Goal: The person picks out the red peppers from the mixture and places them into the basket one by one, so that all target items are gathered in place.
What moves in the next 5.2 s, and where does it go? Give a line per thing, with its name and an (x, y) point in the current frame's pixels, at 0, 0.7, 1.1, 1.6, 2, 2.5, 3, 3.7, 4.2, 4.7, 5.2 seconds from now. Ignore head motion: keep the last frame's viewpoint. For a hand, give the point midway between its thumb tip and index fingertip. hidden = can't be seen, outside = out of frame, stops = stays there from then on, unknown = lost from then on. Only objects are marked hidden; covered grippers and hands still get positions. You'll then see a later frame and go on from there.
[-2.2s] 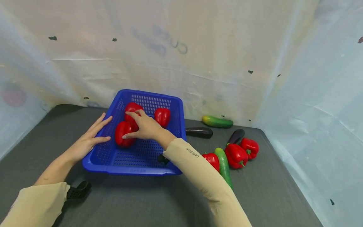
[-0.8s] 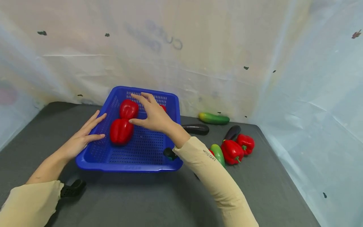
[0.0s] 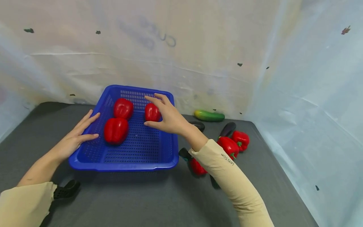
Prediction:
red bell pepper: (197, 166) (197, 166) (197, 166) (197, 166) (197, 166) (197, 166) (197, 166) (197, 166) (201, 160) (200, 160) (198, 155)
right hand: (141, 110) (159, 118) (168, 124) (176, 132) (181, 140) (187, 151) (192, 158) (196, 163) (196, 163) (196, 163) (195, 159)

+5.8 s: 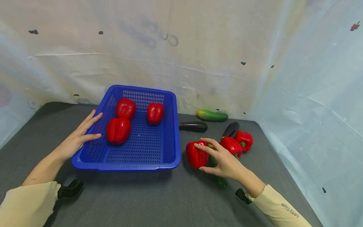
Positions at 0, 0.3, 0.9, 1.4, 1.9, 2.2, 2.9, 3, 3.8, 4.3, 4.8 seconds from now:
red bell pepper: (197, 154) (195, 152) (194, 146) (193, 136) (188, 130) (183, 127) (171, 123) (170, 122) (161, 124) (158, 127) (156, 129)
right hand: (195, 158) (193, 155) (193, 149) (192, 140) (187, 134) (182, 131) (169, 126) (167, 125) (156, 125) (152, 127) (149, 129)

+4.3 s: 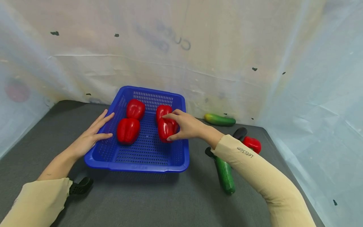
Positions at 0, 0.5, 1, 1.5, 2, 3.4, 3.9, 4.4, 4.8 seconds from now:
right hand: (161, 129) (158, 130) (157, 133) (158, 133) (162, 130) (190, 131) (198, 133) (204, 136) (210, 139)

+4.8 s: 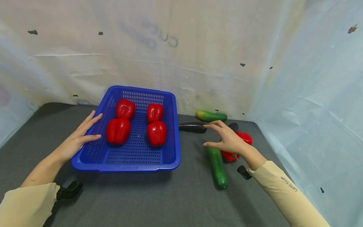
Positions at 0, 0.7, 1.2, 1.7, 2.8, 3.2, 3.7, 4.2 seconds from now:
red bell pepper: (230, 154) (230, 154) (230, 154) (230, 152) (227, 152) (221, 152) (217, 152) (217, 151)
long green cucumber: (217, 166) (217, 166) (217, 166) (217, 166) (214, 165) (207, 169) (199, 174) (203, 172)
right hand: (201, 136) (209, 142) (214, 146) (221, 150) (224, 153) (221, 154) (216, 152) (215, 153)

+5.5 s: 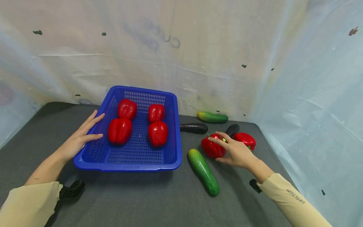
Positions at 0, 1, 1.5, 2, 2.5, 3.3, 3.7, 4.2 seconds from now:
red bell pepper: (214, 146) (206, 136) (199, 134) (192, 132) (183, 130) (166, 131) (156, 132) (145, 132)
right hand: (210, 150) (203, 141) (197, 138) (190, 136) (181, 132) (162, 131) (151, 132) (137, 133)

